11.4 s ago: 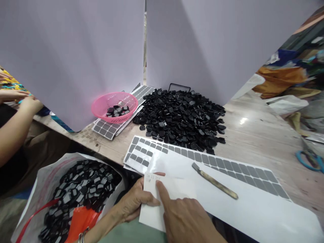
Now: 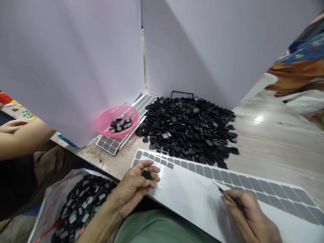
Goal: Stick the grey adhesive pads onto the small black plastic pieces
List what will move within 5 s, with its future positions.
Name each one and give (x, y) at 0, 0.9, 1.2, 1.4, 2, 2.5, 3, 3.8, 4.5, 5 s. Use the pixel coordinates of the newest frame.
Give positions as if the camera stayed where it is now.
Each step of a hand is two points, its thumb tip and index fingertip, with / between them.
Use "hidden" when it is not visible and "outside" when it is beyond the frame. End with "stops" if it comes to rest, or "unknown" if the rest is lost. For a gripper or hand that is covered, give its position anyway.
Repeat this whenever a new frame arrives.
thin blade tool with wrapped handle: (229, 198) (211, 212) (203, 217) (202, 219) (202, 223) (206, 210) (203, 212) (204, 212) hidden hidden
grey adhesive pad: (221, 186) (201, 208) (194, 217) (189, 223) (195, 218) (196, 205) (190, 205) (189, 205) (187, 206) (187, 206)
small black plastic piece: (147, 175) (178, 196) (184, 205) (185, 208) (187, 201) (185, 200) (187, 206) stops
left hand: (152, 182)/(152, 163) (186, 205)/(184, 187) (193, 216)/(189, 203) (190, 210)/(191, 200) (196, 215)/(191, 190) (193, 213)/(191, 195) (193, 221)/(193, 203) (195, 221)/(193, 203) (194, 222)/(193, 204) (196, 217)/(193, 204)
right hand: (226, 198)/(224, 196) (212, 210)/(206, 218) (203, 218)/(188, 202) (197, 220)/(182, 205) (197, 206)/(184, 199) (211, 212)/(201, 204) (206, 215)/(199, 212) (206, 215)/(199, 216) (203, 216)/(199, 221) (203, 214)/(196, 219)

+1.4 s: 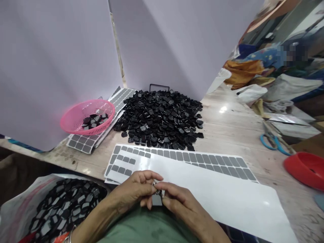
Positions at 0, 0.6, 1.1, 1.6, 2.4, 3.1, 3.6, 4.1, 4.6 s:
thin blade tool with wrapped handle: (169, 194) (170, 197) (173, 186) (170, 188) (171, 188) hidden hidden (180, 171) hidden
grey adhesive pad: (157, 200) (164, 195) (165, 184) (160, 185) (160, 185) (158, 186) (158, 186) hidden hidden
small black plastic piece: (156, 189) (158, 182) (157, 182) (159, 186) (159, 187) (158, 187) (158, 187) (135, 165) hidden
left hand: (160, 189)/(162, 181) (164, 192)/(162, 173) (162, 191)/(162, 177) (162, 198)/(164, 183) (163, 197)/(164, 183) (163, 198)/(164, 183) (165, 193)/(164, 183) (139, 162)/(140, 162) (145, 175)/(150, 173)
right hand: (163, 196)/(153, 187) (166, 185)/(157, 182) (176, 187)/(169, 182) (173, 190)/(167, 189) (172, 190)/(168, 192) (170, 191)/(167, 196) (170, 190)/(166, 195) (181, 173)/(179, 176) (156, 155)/(155, 159)

